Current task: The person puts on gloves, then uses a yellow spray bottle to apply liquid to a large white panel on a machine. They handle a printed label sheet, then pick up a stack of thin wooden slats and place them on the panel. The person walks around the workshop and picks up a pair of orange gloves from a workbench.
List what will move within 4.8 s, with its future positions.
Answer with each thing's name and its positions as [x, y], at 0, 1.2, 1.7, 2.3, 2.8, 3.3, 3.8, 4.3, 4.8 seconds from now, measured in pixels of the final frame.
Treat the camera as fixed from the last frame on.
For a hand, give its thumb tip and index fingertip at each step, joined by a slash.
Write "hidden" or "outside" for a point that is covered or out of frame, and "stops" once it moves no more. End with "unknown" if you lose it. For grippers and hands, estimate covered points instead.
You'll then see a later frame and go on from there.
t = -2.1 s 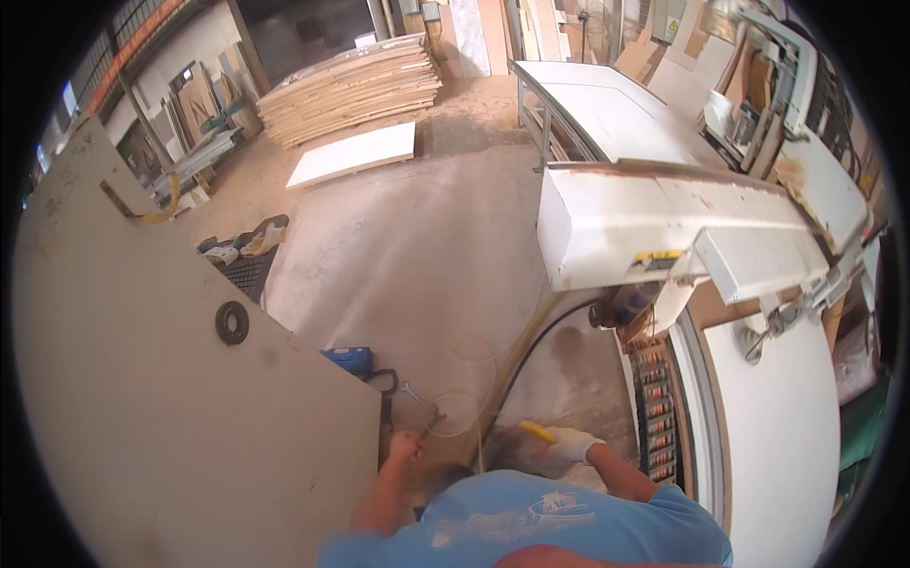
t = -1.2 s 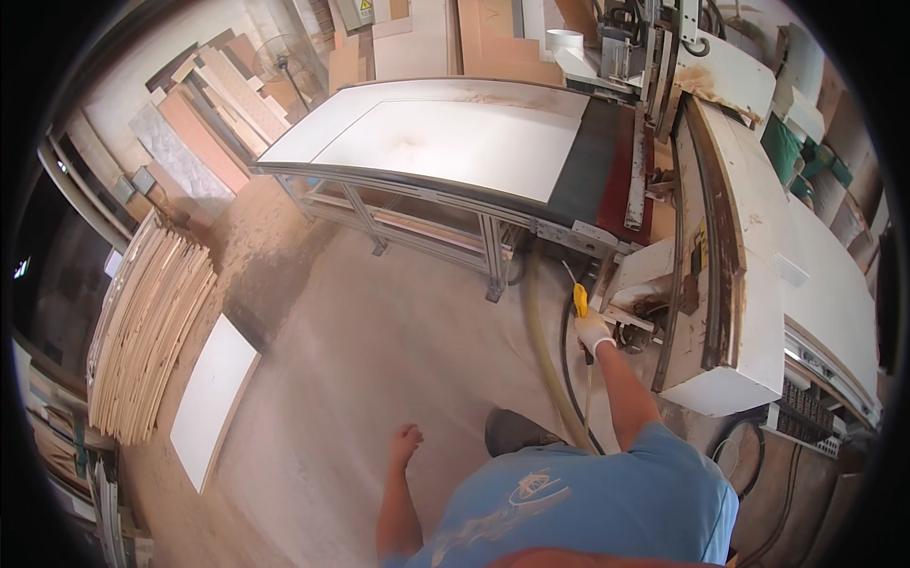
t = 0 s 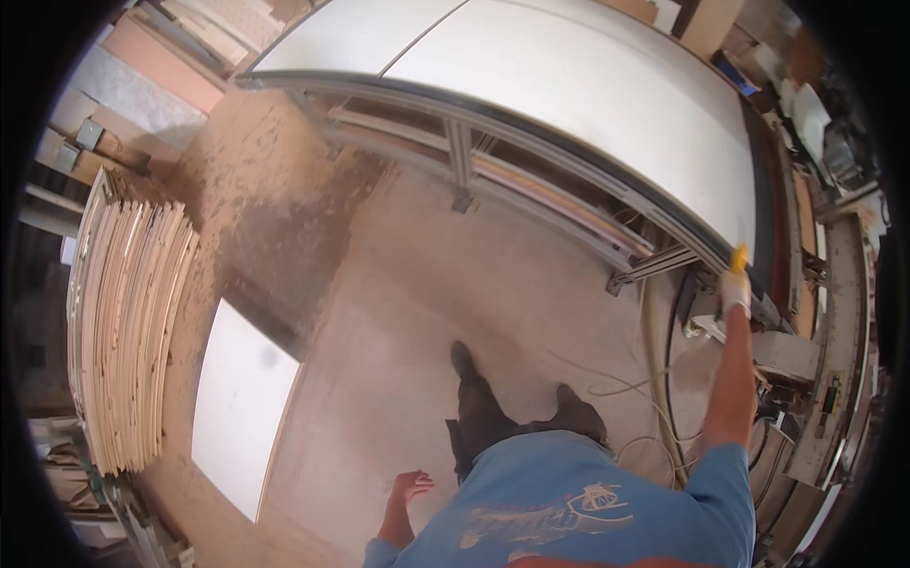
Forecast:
yellow air blow gun: [739, 258] outside [609, 560] outside outside hidden hidden hidden hidden
printed label strip: hidden outside outside outside outside outside outside outside [633, 498]
left hand: [422, 472]/[429, 476] outside [604, 556]/[616, 545] outside outside unknown
right hand: [726, 270]/[723, 272] outside outside outside unknown

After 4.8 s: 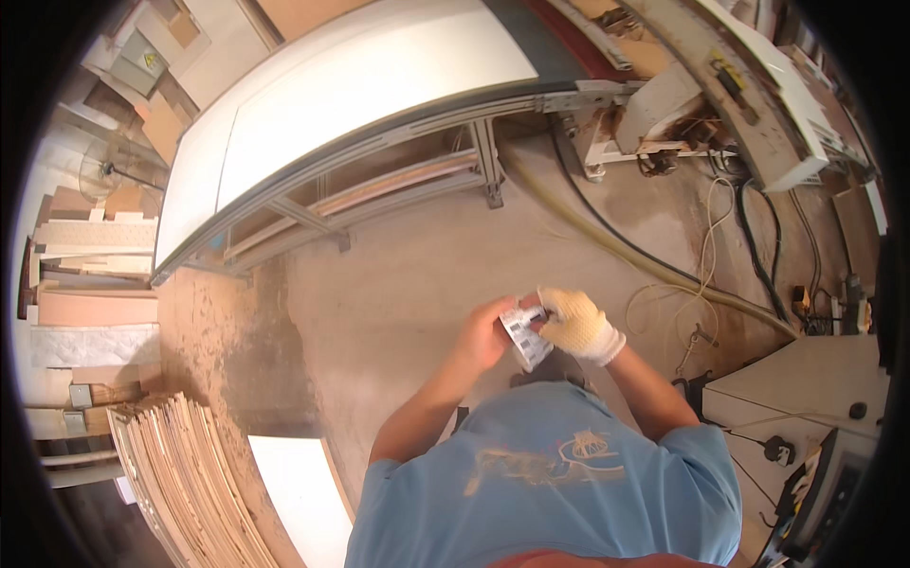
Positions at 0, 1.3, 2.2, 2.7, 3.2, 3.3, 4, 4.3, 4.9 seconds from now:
printed label strip: [526, 335] [322, 154] [323, 156] [472, 185] [664, 210] [694, 222] [821, 294] [818, 304] [814, 226]
small printed sticker label: hidden [298, 113] [329, 90] [329, 90] hidden hidden hidden hidden hidden
left hand: [505, 297]/[525, 299] [308, 155]/[312, 156] [318, 143]/[315, 153] [488, 159]/[493, 172] [688, 200]/[685, 209] [721, 209]/[716, 219] [831, 285]/[829, 290] [828, 301]/[822, 307] [820, 217]/[818, 223]
right hand: [535, 326]/[526, 304] [308, 112]/[308, 113] [329, 126]/[324, 143] [463, 185]/[488, 173] [686, 208]/[686, 214] [719, 221]/[718, 227] [831, 300]/[830, 303] [828, 308]/[827, 311] [843, 284]/[843, 284]

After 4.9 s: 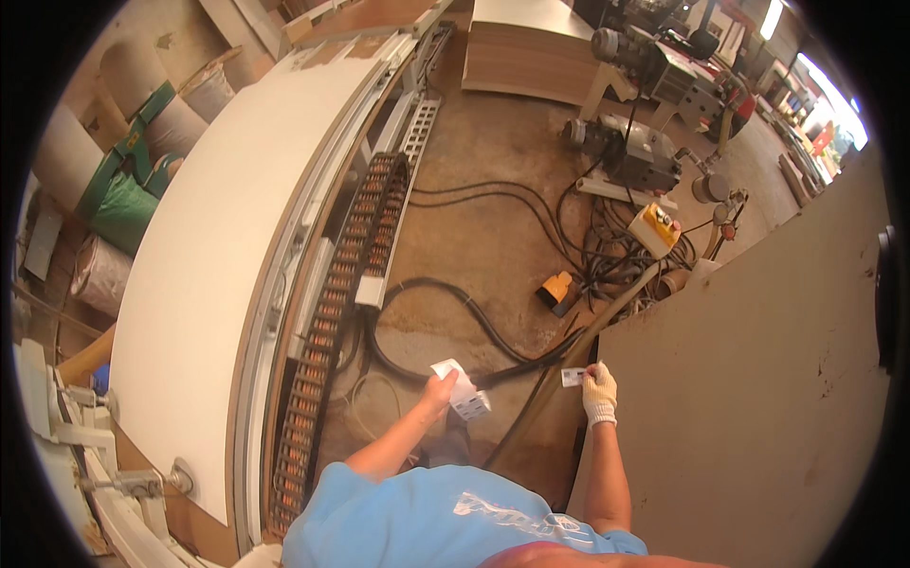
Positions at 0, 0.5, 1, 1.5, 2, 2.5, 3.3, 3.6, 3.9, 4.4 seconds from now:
printed label strip: [464, 390] [461, 266] [401, 191] [374, 170] [422, 171] [346, 148] [400, 53] [412, 40] stops
small printed sticker label: [573, 376] [501, 211] [451, 120] [299, 115] [268, 119] stops
left hand: [454, 370]/[462, 375] [445, 246]/[452, 252] [387, 185]/[392, 186] [364, 174]/[369, 179] [404, 184]/[411, 191] [344, 145]/[346, 151] [384, 53]/[389, 57] [407, 40]/[408, 43] [410, 41]/[409, 43] [403, 44]/[400, 46]
right hand: [587, 374]/[588, 374] [571, 395]/[581, 391] [461, 118]/[460, 120] [304, 119]/[305, 120] [277, 136]/[270, 132] [351, 138]/[346, 149] [403, 48]/[394, 51] [420, 35]/[408, 38] [423, 30]/[411, 34] [418, 33]/[400, 36]

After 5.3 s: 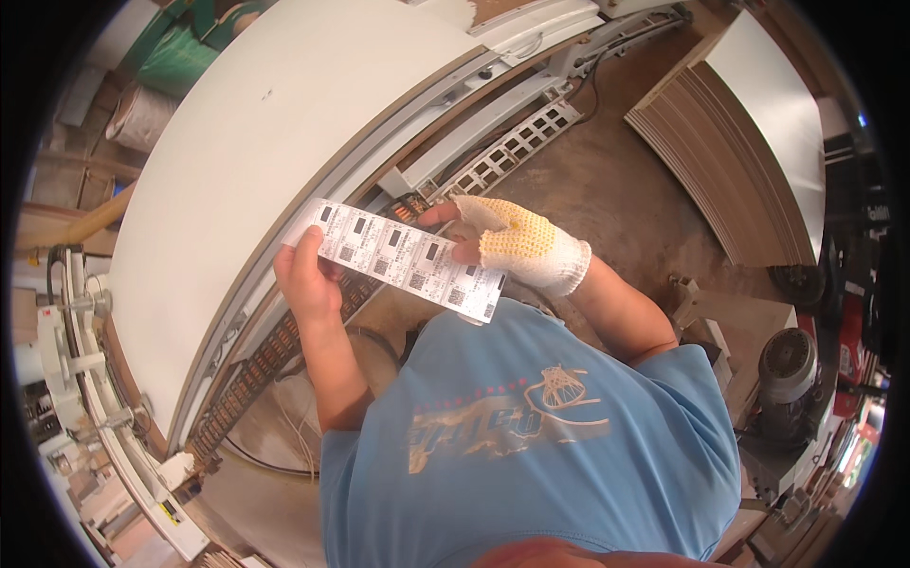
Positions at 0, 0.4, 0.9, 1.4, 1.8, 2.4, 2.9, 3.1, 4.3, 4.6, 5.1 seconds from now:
printed label strip: [400, 257] [552, 149] [671, 99] [710, 77] [608, 103] [653, 88] [688, 27] [686, 24] [609, 200] [638, 223] [645, 238]
left hand: [310, 226]/[323, 217] [450, 76]/[491, 90] [657, 86]/[657, 86] [693, 62]/[693, 62] [611, 107]/[611, 112] [662, 91]/[661, 92] outside outside [621, 200]/[621, 211] [646, 217]/[644, 227] [654, 238]/[655, 246]
right hand: [457, 262]/[424, 220] [607, 181]/[593, 144] [703, 114]/[690, 106] [737, 97]/[729, 92] [717, 120]/[711, 115] [681, 75]/[671, 69] [723, 56]/[719, 54] [726, 53]/[722, 50] [715, 78]/[709, 60] [715, 77]/[704, 58] [700, 58]/[698, 62]

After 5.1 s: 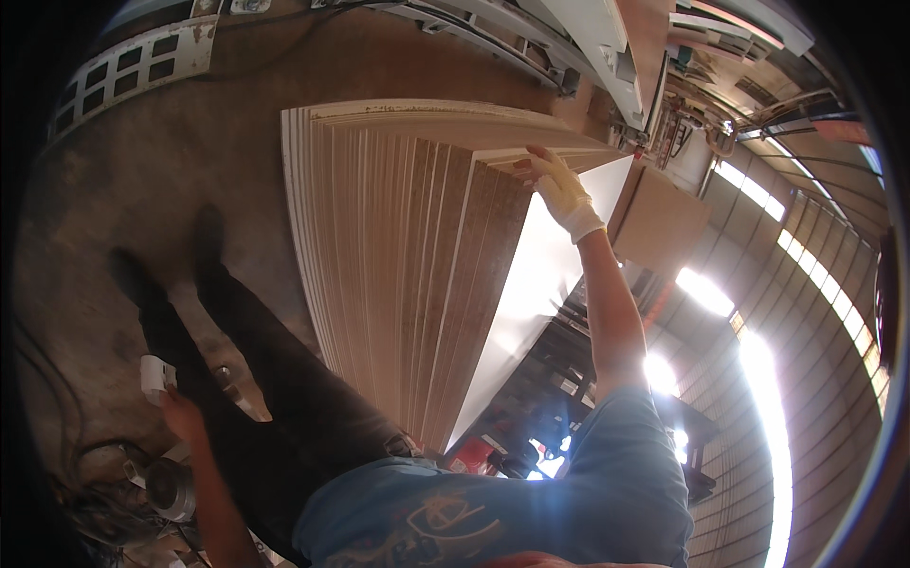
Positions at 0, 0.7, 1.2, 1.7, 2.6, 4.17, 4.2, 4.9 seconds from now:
right hand: [534, 177]/[519, 171] [511, 163]/[495, 158] [493, 150]/[482, 158] [492, 139]/[481, 143] [472, 133]/[469, 132] unknown

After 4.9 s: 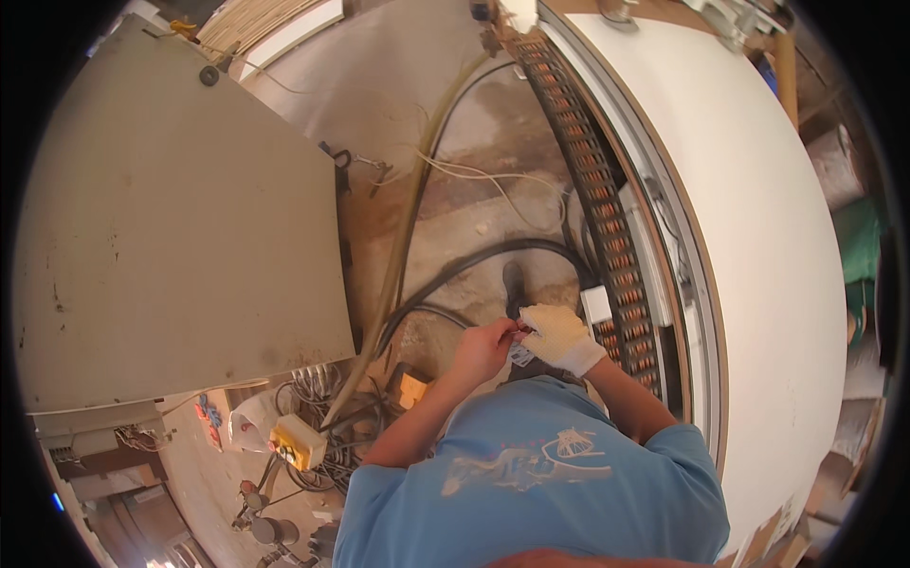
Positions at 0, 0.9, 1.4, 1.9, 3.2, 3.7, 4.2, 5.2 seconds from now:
printed label strip: [520, 348] [360, 62] [220, 60] [188, 93] [188, 93] [188, 93] [188, 93] hidden
white and yellow work glove: hidden hidden hidden hidden [261, 3] [219, 55] [219, 55] hidden
left hand: [517, 334]/[514, 328] [341, 57]/[340, 62] [223, 53]/[223, 55] [289, 16]/[289, 19] outside [211, 55]/[212, 58] [190, 49]/[194, 48] [125, 144]/[127, 144]
right hand: [518, 337]/[527, 330] [393, 27]/[398, 28] [456, 49]/[462, 52] [448, 40]/[452, 45] outside [272, 48]/[272, 53] [260, 67]/[262, 67] [123, 139]/[124, 140]

